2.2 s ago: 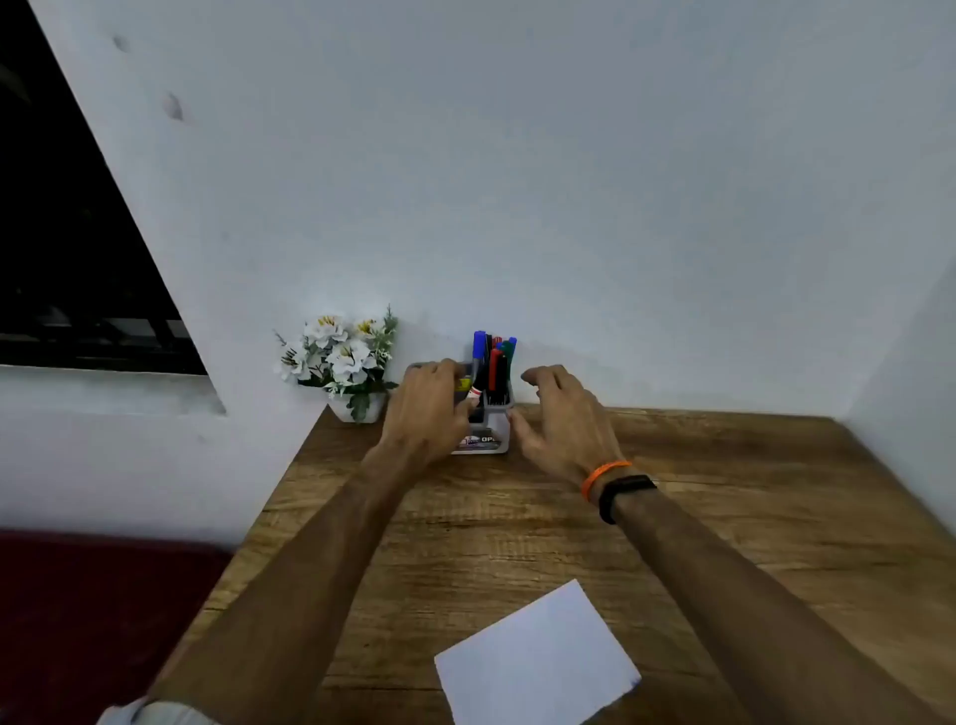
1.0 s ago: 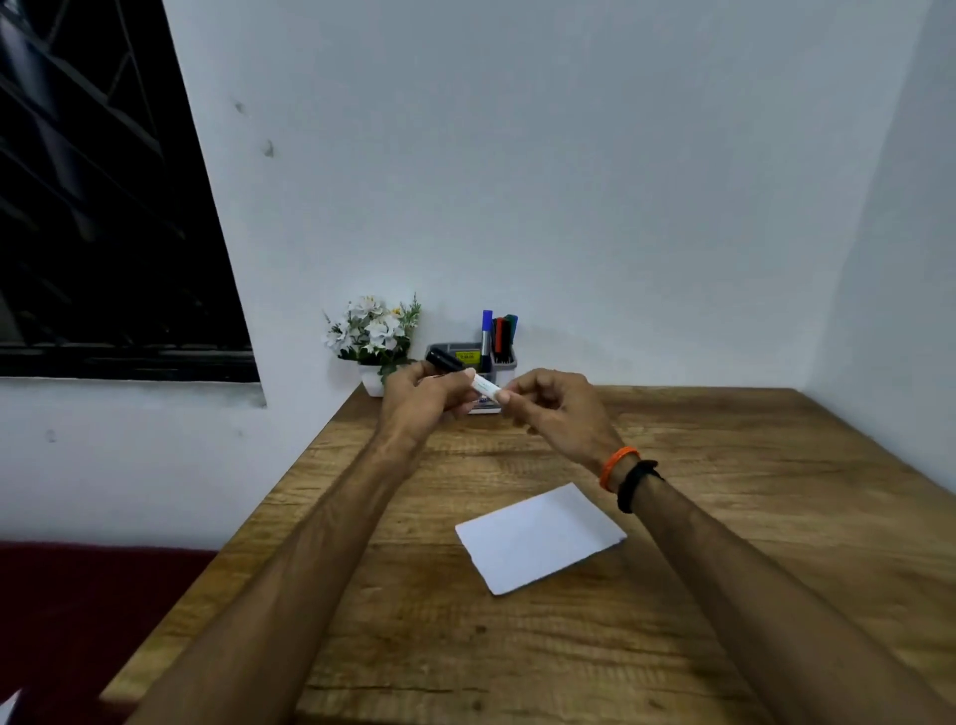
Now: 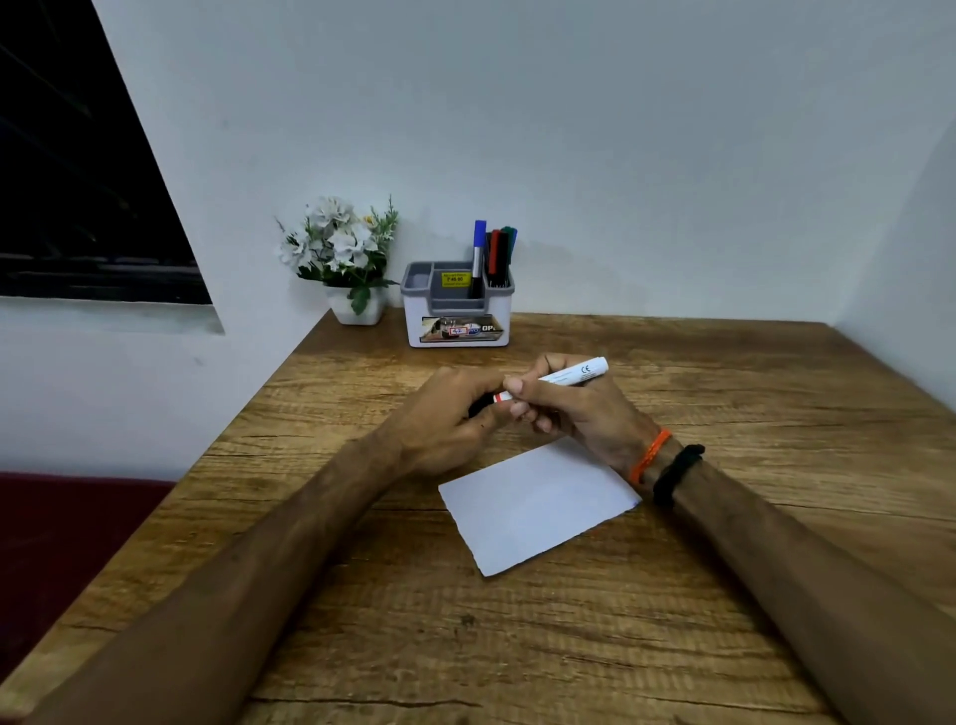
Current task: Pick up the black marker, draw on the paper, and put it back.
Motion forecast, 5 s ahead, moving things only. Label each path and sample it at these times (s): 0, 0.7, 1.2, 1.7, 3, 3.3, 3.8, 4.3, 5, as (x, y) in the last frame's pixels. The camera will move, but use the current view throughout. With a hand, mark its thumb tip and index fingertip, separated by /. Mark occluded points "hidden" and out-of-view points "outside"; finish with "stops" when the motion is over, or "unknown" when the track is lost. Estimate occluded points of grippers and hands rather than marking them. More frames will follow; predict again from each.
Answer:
white marker with black tip: (544, 384) (552, 385) (572, 374) (548, 399) (508, 464) (505, 467) (503, 469) (501, 470) (513, 459)
black marker cap: (481, 404) (470, 407) (436, 428) stops
white sheet of paper: (536, 504) (536, 504) (528, 492) (507, 497) stops
left hand: (525, 398)/(528, 413) (529, 421)/(531, 407) (485, 483)/(493, 461) (491, 470)/(494, 465) (471, 454)/(492, 440) (477, 453)/(496, 438) (479, 455)/(498, 441) (477, 453)/(497, 441) (479, 444)/(493, 438)
right hand: (506, 382)/(524, 393) (516, 379)/(527, 389) (549, 363)/(555, 373) (521, 397)/(495, 408) (455, 484)/(456, 483) (454, 488)/(453, 487) (449, 489)/(449, 486) (447, 491)/(446, 488) (458, 483)/(459, 484)

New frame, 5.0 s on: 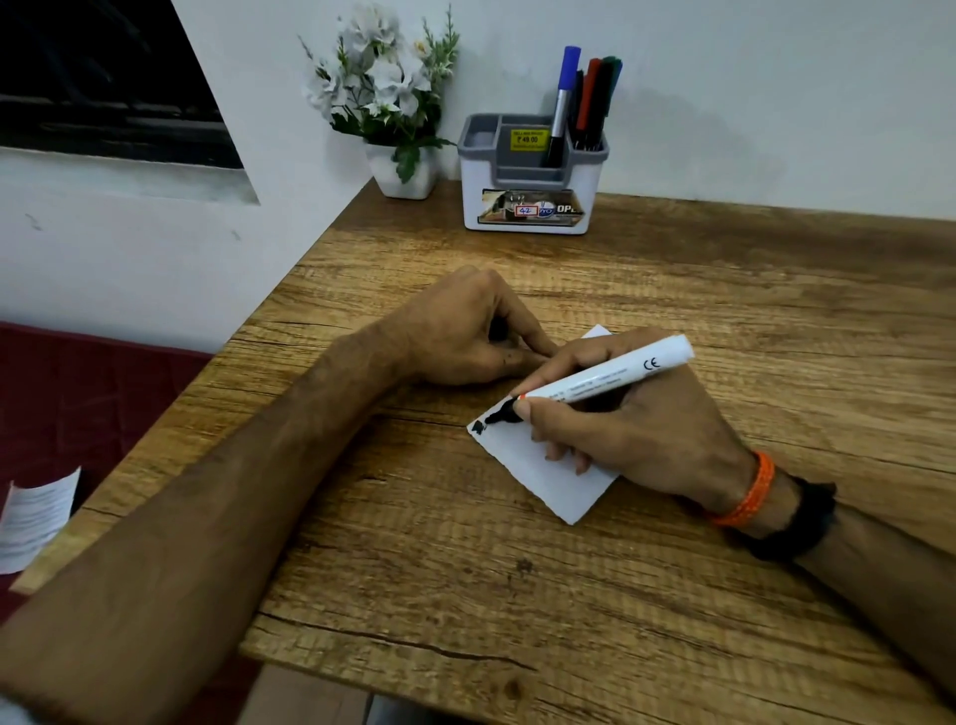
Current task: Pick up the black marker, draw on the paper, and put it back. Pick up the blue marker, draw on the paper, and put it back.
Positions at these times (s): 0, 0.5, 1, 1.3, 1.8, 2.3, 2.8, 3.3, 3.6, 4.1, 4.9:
white marker with black tip: (595, 381) (596, 379) (646, 311) (663, 290) (648, 294) (618, 294) (603, 293) (621, 281) (563, 283) (571, 219) (514, 104)
black marker cap: (497, 327) (498, 327) (491, 300) (506, 286) (529, 290) (533, 285) (522, 280) (538, 265) (561, 199) (588, 131) (522, 35)
left hand: (546, 356)/(562, 348) (547, 359)/(562, 347) (534, 330)/(566, 290) (525, 301)/(533, 290) (538, 306)/(548, 287) (536, 297)/(549, 281) (528, 294)/(542, 276) (550, 281)/(558, 252) (574, 207)/(509, 137) (520, 222)/(489, 196) (493, 263)/(461, 239)
right hand: (520, 402)/(521, 404) (522, 401)/(522, 401) (571, 319)/(568, 314) (610, 277)/(605, 284) (638, 280)/(597, 281) (630, 277)/(606, 281) (615, 295)/(594, 279) (629, 280)/(614, 264) (585, 281)/(601, 170) (561, 193)/(586, 60) (501, 85)/outside

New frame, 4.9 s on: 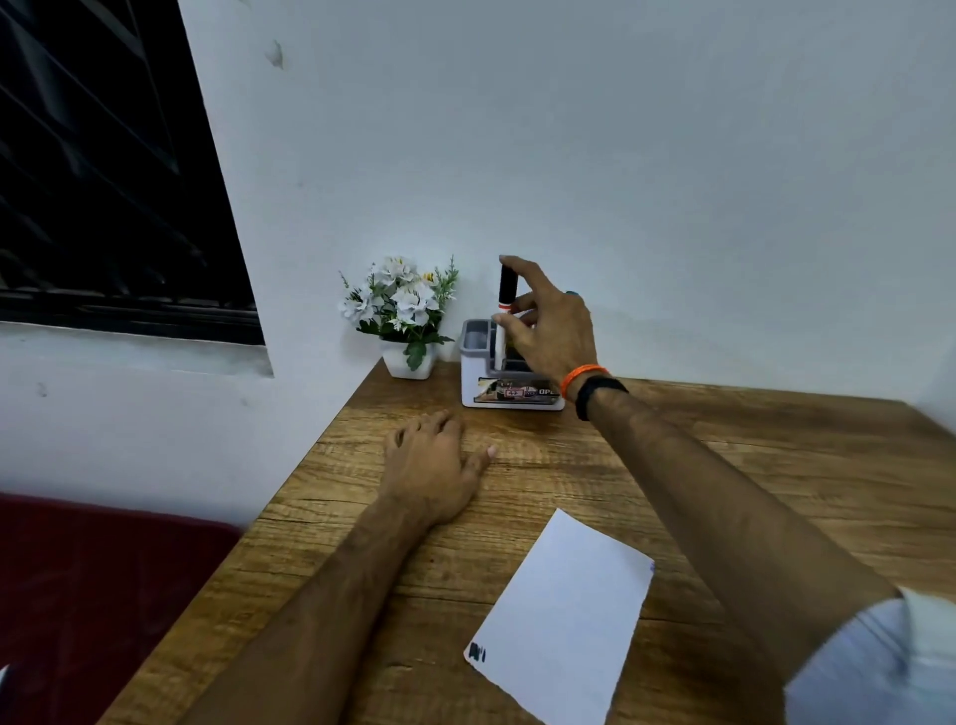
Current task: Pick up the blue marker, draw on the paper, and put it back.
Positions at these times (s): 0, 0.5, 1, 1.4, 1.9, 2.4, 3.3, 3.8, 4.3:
white marker with black tip: (503, 323) (500, 345) stops
black marker cap: (508, 283) (488, 320) stops
blue permanent marker: (539, 321) (539, 321) (539, 321) (536, 321) (543, 267) (592, 495) (586, 432) (604, 446) (604, 452)
blue marker cap: (543, 296) (543, 296) (543, 296) (540, 291) (558, 216) (556, 437) (522, 434) (538, 462) (535, 466)
left hand: (491, 441)/(460, 417) (493, 442)/(461, 419) (514, 434)/(486, 414) (514, 434)/(487, 412) (516, 424)/(491, 400) (562, 414)/(554, 403) (544, 448)/(542, 436) (588, 459)/(573, 480) (587, 465)/(600, 482)
right hand: (495, 314)/(503, 257) (551, 341)/(548, 317) (549, 303)/(556, 281) (529, 298)/(551, 293) (545, 227)/(560, 230) (531, 455)/(567, 418) (603, 434)/(589, 423) (582, 440)/(582, 457) (577, 446)/(584, 464)

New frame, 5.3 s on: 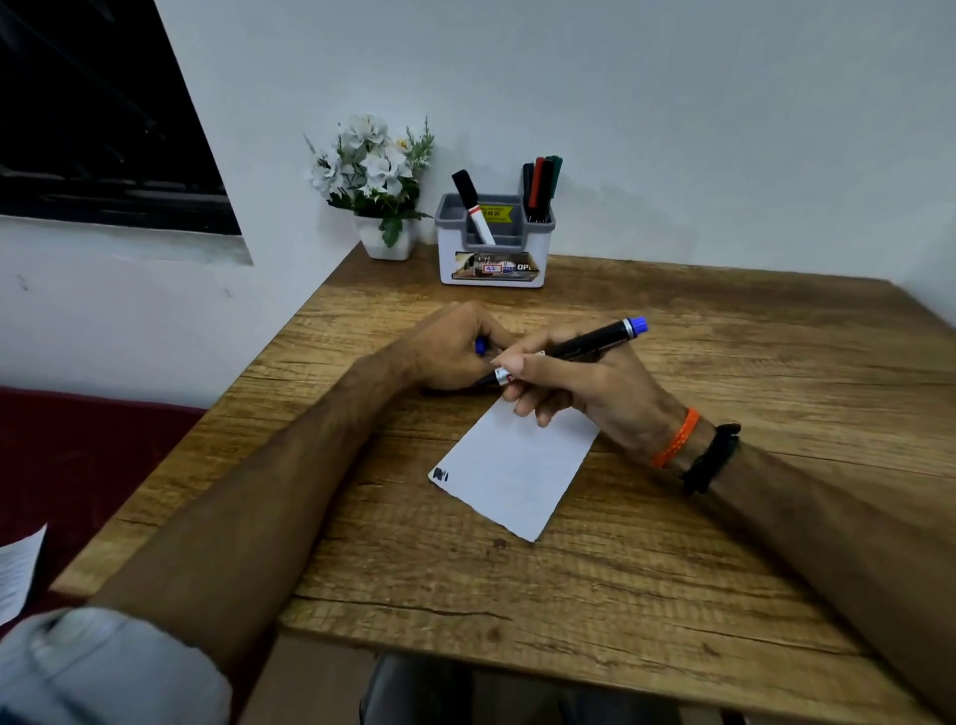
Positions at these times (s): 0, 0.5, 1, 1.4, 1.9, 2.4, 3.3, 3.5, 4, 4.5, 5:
blue permanent marker: (562, 353) (539, 389) (535, 408) (534, 411) (533, 409) (538, 407) (540, 408) (541, 405) (578, 352) (610, 317) (598, 314)
blue marker cap: (481, 345) (484, 347) (483, 348) (481, 347) (481, 349) (482, 349) (483, 348) (482, 349) (480, 341) (486, 306) (509, 307)
left hand: (509, 366)/(542, 367) (516, 370)/(545, 360) (531, 378)/(545, 366) (538, 382)/(550, 370) (537, 380)/(550, 370) (534, 379)/(543, 370) (532, 379)/(545, 370) (528, 378)/(543, 367) (508, 366)/(542, 350) (503, 315)/(512, 311) (520, 321)/(526, 307)
right hand: (507, 359)/(498, 365) (479, 415)/(472, 409) (471, 435)/(468, 431) (463, 443)/(461, 445) (463, 441)/(463, 441) (462, 443)/(461, 443) (467, 434)/(470, 436) (471, 435)/(472, 432) (510, 367)/(504, 368) (556, 312)/(561, 315) (594, 295)/(565, 300)

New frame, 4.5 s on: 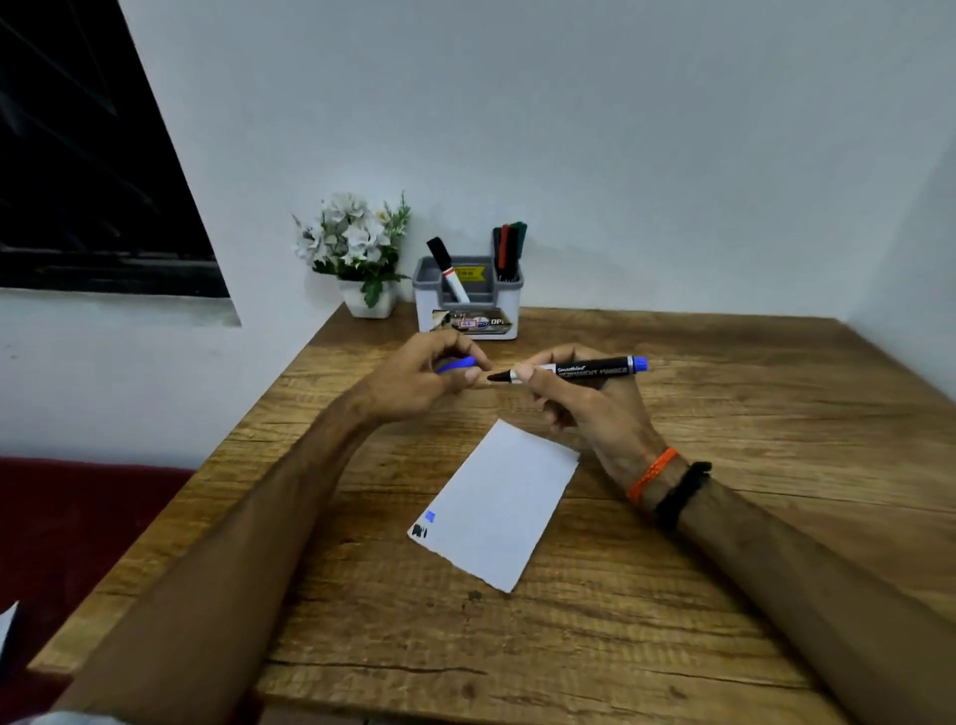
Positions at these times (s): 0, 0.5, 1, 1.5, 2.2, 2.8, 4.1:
blue permanent marker: (569, 371) (560, 368) (528, 369) (525, 375) (504, 368) (483, 284) (444, 263)
blue marker cap: (459, 363) (480, 364) (469, 351) (471, 359) (492, 312) (483, 234) (442, 237)
left hand: (475, 371)/(483, 366) (491, 376)/(495, 363) (484, 360)/(485, 348) (487, 367)/(490, 354) (508, 324)/(463, 283) (468, 363)/(437, 351) (466, 365)/(438, 347)
right hand: (520, 369)/(526, 370) (554, 351)/(529, 356) (536, 367)/(525, 361) (533, 379)/(519, 362) (494, 376)/(497, 271) (474, 290)/(483, 209) (482, 273)/(481, 227)

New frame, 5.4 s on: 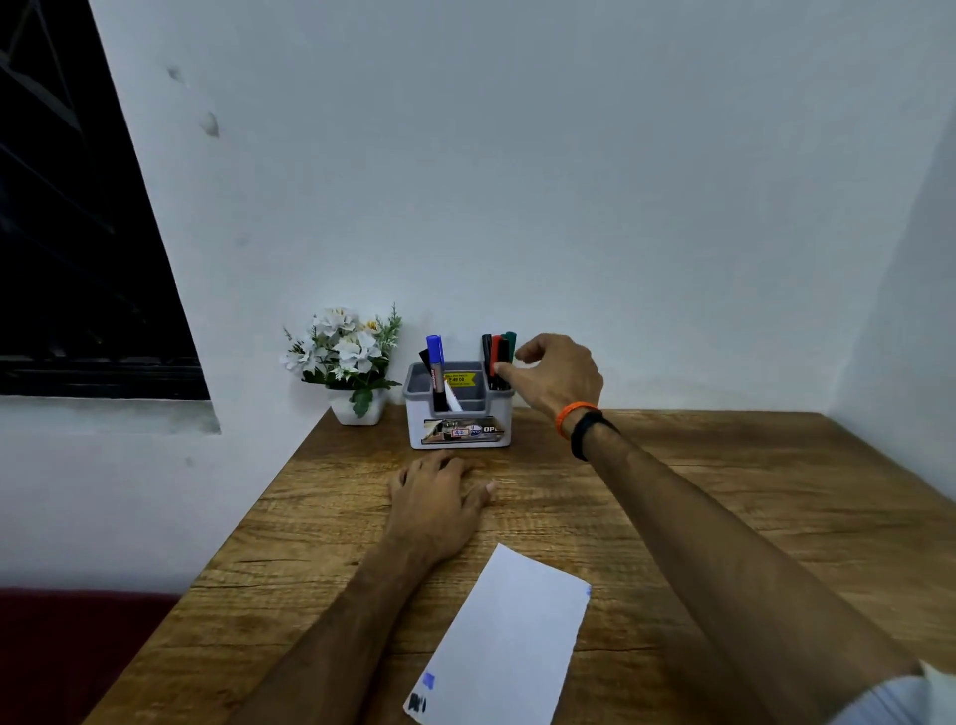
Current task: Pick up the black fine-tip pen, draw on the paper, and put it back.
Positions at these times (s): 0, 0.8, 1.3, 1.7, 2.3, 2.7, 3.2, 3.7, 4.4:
black fine-tip pen with teal end: hidden (524, 406) (499, 473) (523, 466) (537, 473) (569, 466) (551, 542) (536, 577) (543, 587)
slim black pen cap: hidden (486, 356) (452, 461) (471, 484) (476, 488) (460, 503) (464, 519) (463, 524) (467, 529)
left hand: (492, 477)/(469, 459) (476, 431)/(463, 424) (479, 467)/(476, 454) (509, 487)/(505, 503) (525, 484)/(525, 492) (522, 536)/(506, 499) (486, 546)/(517, 548) (506, 559)/(523, 541) (501, 578)/(518, 558)
right hand: (497, 356)/(517, 354) (500, 379)/(505, 382) (509, 496)/(515, 474) (508, 466)/(504, 474) (510, 467)/(520, 485) (531, 458)/(551, 466) (494, 553)/(479, 557) (473, 616)/(465, 618) (471, 631)/(469, 636)

